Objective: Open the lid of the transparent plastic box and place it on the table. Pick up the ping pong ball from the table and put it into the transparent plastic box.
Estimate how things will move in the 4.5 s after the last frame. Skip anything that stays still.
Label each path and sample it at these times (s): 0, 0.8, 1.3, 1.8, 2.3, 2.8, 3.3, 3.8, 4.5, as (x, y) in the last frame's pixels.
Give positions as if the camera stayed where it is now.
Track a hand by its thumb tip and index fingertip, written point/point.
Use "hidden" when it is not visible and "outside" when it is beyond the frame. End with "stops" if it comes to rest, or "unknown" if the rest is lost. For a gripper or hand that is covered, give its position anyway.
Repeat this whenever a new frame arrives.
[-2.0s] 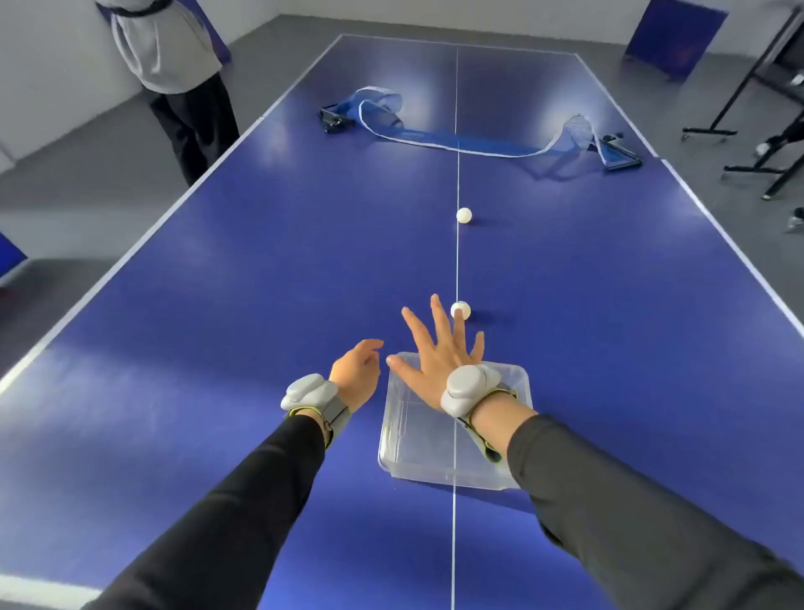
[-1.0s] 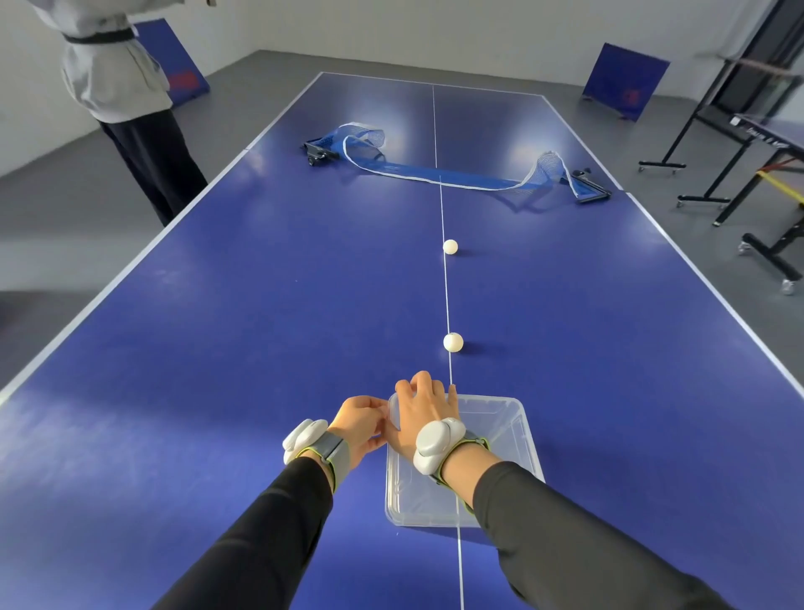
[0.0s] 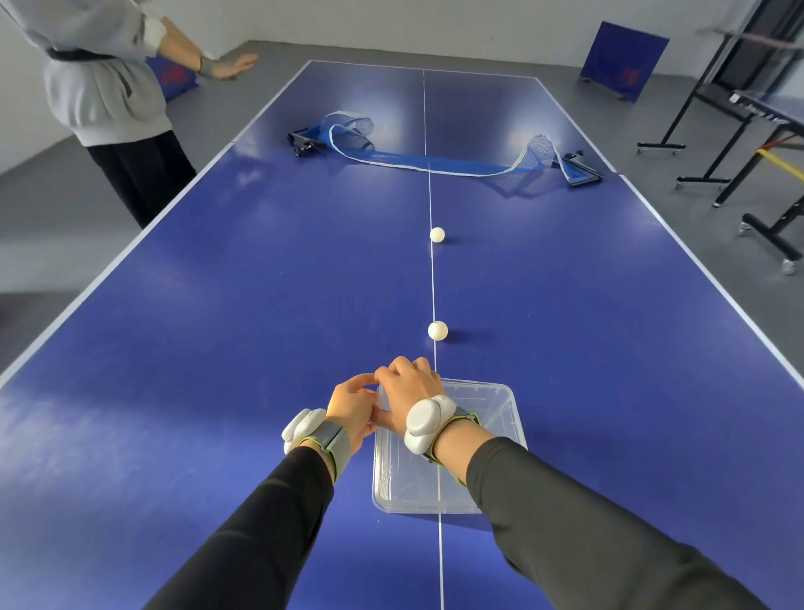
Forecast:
transparent plastic lid: (450, 445) (463, 443) (476, 432) (484, 364) (566, 347) (631, 393) (627, 441) (616, 468) (607, 480)
left hand: (369, 404)/(383, 380) (378, 399)/(395, 388) (418, 372)/(436, 375) (477, 388)/(497, 409) (527, 386)/(535, 379) (575, 410)/(570, 369) (586, 465)/(558, 417) (567, 461)/(555, 455) (571, 479)/(553, 455)
right hand: (369, 405)/(381, 381) (400, 371)/(405, 373) (417, 346)/(422, 347) (452, 288)/(452, 289) (623, 311)/(618, 270) (722, 433)/(707, 409) (695, 471)/(688, 469) (678, 497)/(671, 496) (676, 487)/(678, 496)

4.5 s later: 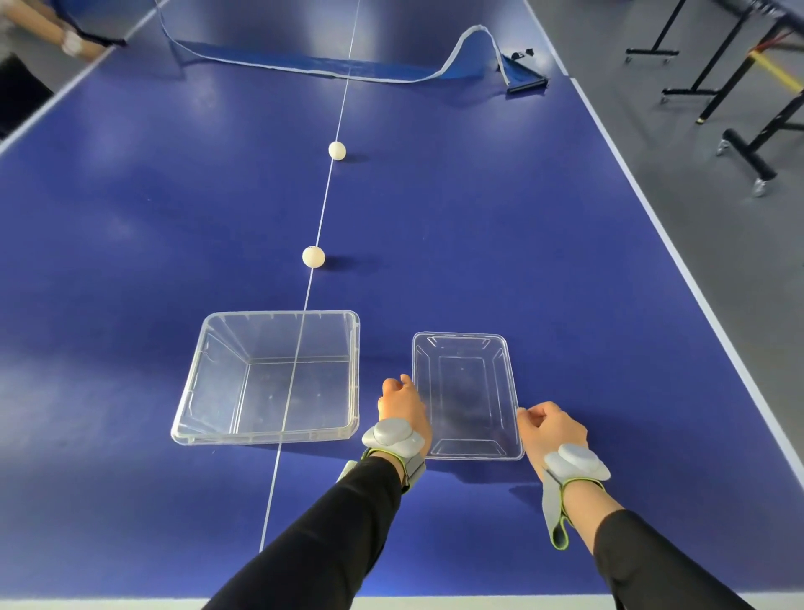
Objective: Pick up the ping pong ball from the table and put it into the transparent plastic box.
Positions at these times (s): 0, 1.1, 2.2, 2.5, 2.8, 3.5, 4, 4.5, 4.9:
white ping pong ball: (314, 257) (314, 257) (314, 257) (309, 263) (308, 265) (301, 285) (316, 379) (327, 387) (320, 385)
left hand: (415, 404)/(407, 382) (208, 324)/(188, 358) (217, 288)/(223, 291) (218, 288)/(223, 286) (222, 291)/(225, 285) (221, 289)/(221, 269) (219, 294)/(217, 273) (221, 291)/(219, 273) (218, 272)/(220, 276)
right hand: (523, 408)/(528, 416) (348, 349)/(360, 356) (314, 245)/(309, 234) (309, 269)/(301, 257) (308, 262)/(301, 261) (297, 291)/(280, 280) (321, 370)/(316, 366) (326, 376)/(331, 375) (311, 339)/(304, 328)

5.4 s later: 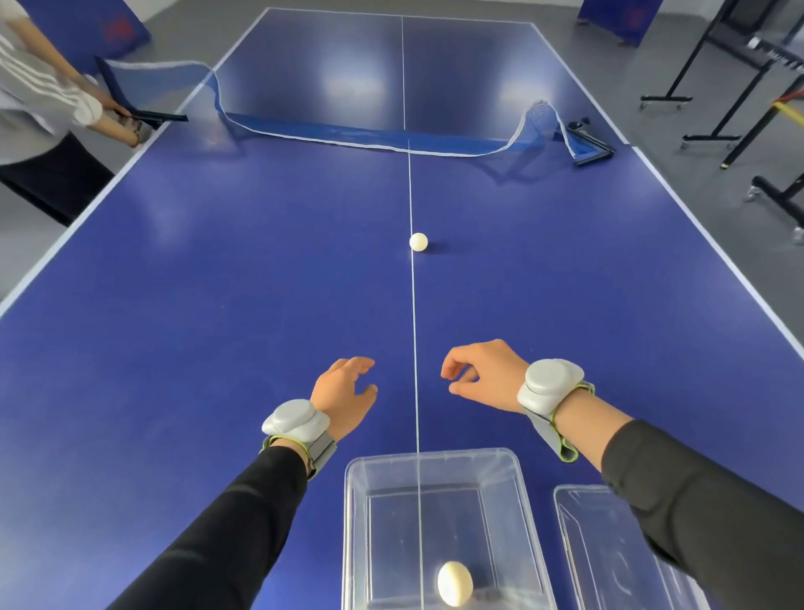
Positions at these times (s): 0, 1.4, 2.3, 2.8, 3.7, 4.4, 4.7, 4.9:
white ping pong ball: (418, 241) (416, 257) (442, 395) (442, 505) (427, 529) (430, 547) stops
left hand: (372, 382)/(371, 358) (414, 341)/(410, 304) (426, 408)/(427, 386) (407, 510)/(419, 499) (411, 547)/(425, 525) outside/(451, 602) outside outside
right hand: (453, 386)/(445, 379) (418, 267)/(407, 256) (441, 397)/(419, 379) (441, 514)/(414, 489) (444, 557)/(416, 540) outside/(443, 605) outside outside

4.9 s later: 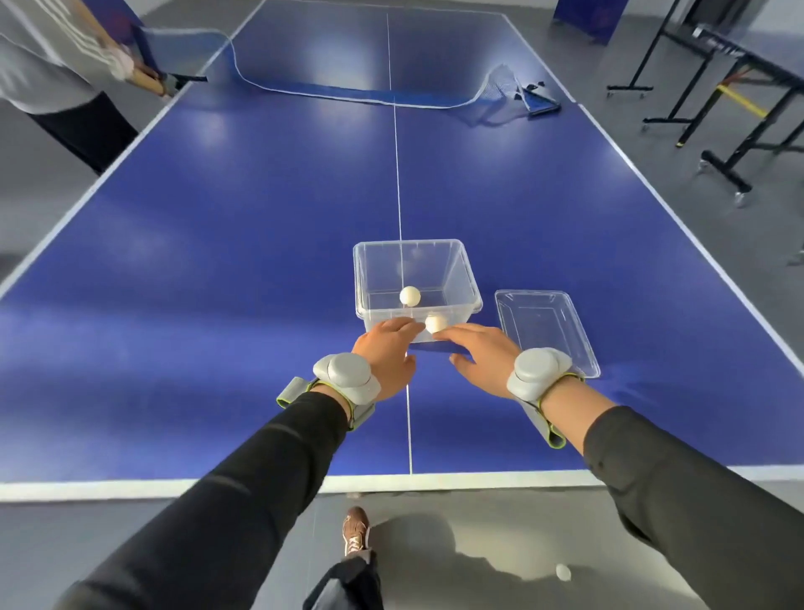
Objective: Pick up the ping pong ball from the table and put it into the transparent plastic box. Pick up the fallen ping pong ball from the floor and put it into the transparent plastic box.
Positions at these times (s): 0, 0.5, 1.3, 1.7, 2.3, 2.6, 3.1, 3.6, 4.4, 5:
white ping pong ball: (563, 572) (563, 572) (563, 572) (563, 572) (563, 572) (563, 572) (563, 572) (564, 576) (545, 573) outside
left hand: (411, 351)/(423, 318) (433, 463)/(433, 410) outside outside outside outside/(570, 602) (558, 587)/(559, 560) (556, 589)/(562, 566) (548, 575)/(549, 566) outside
right hand: (451, 353)/(434, 330) (468, 469)/(454, 410) outside outside outside outside/(578, 607) (571, 592)/(574, 567) (566, 588)/(566, 567) (545, 581)/(547, 566) outside

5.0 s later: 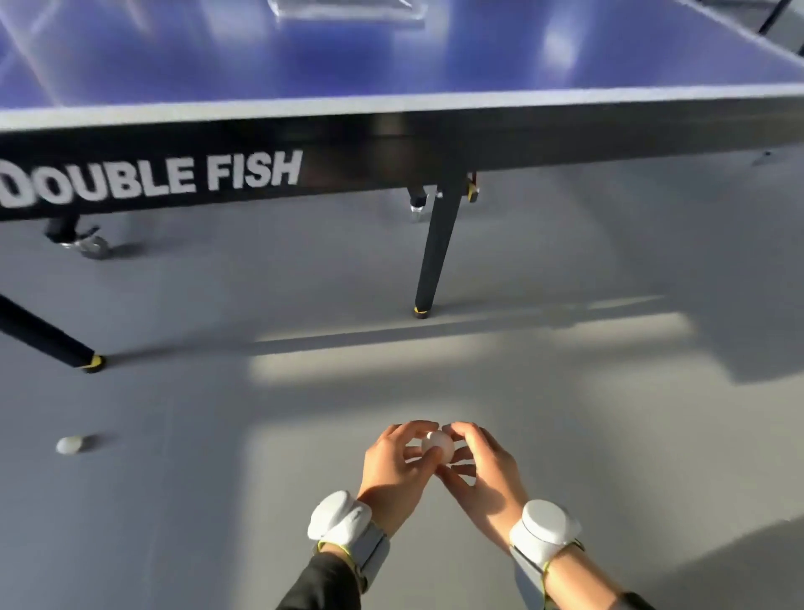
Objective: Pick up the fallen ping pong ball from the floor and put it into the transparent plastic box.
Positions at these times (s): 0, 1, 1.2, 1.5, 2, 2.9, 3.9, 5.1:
white ping pong ball: (437, 447) hidden hidden hidden outside hidden outside outside

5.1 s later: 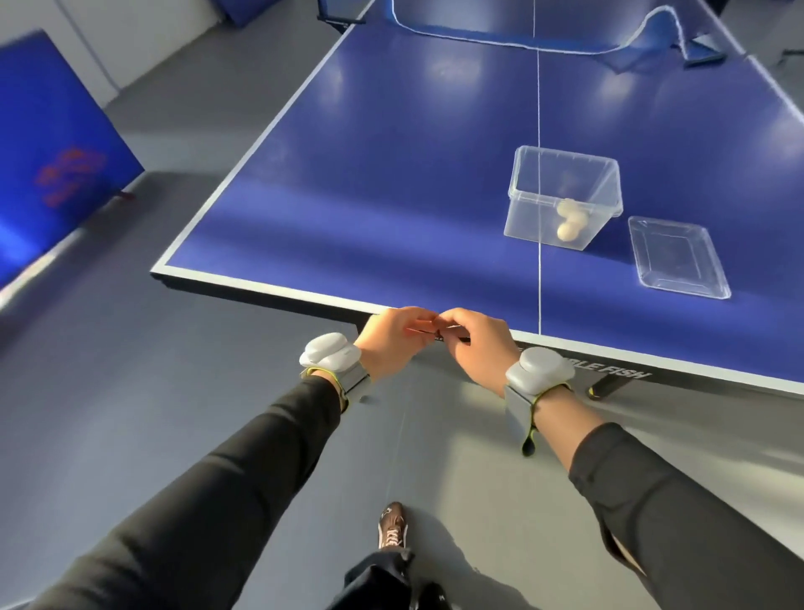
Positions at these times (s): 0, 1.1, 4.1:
left hand: (426, 338)/(438, 320) (277, 382)/(298, 368) (342, 403)/(344, 387)
right hand: (449, 332)/(434, 323) (298, 397)/(290, 377) (358, 406)/(364, 395)

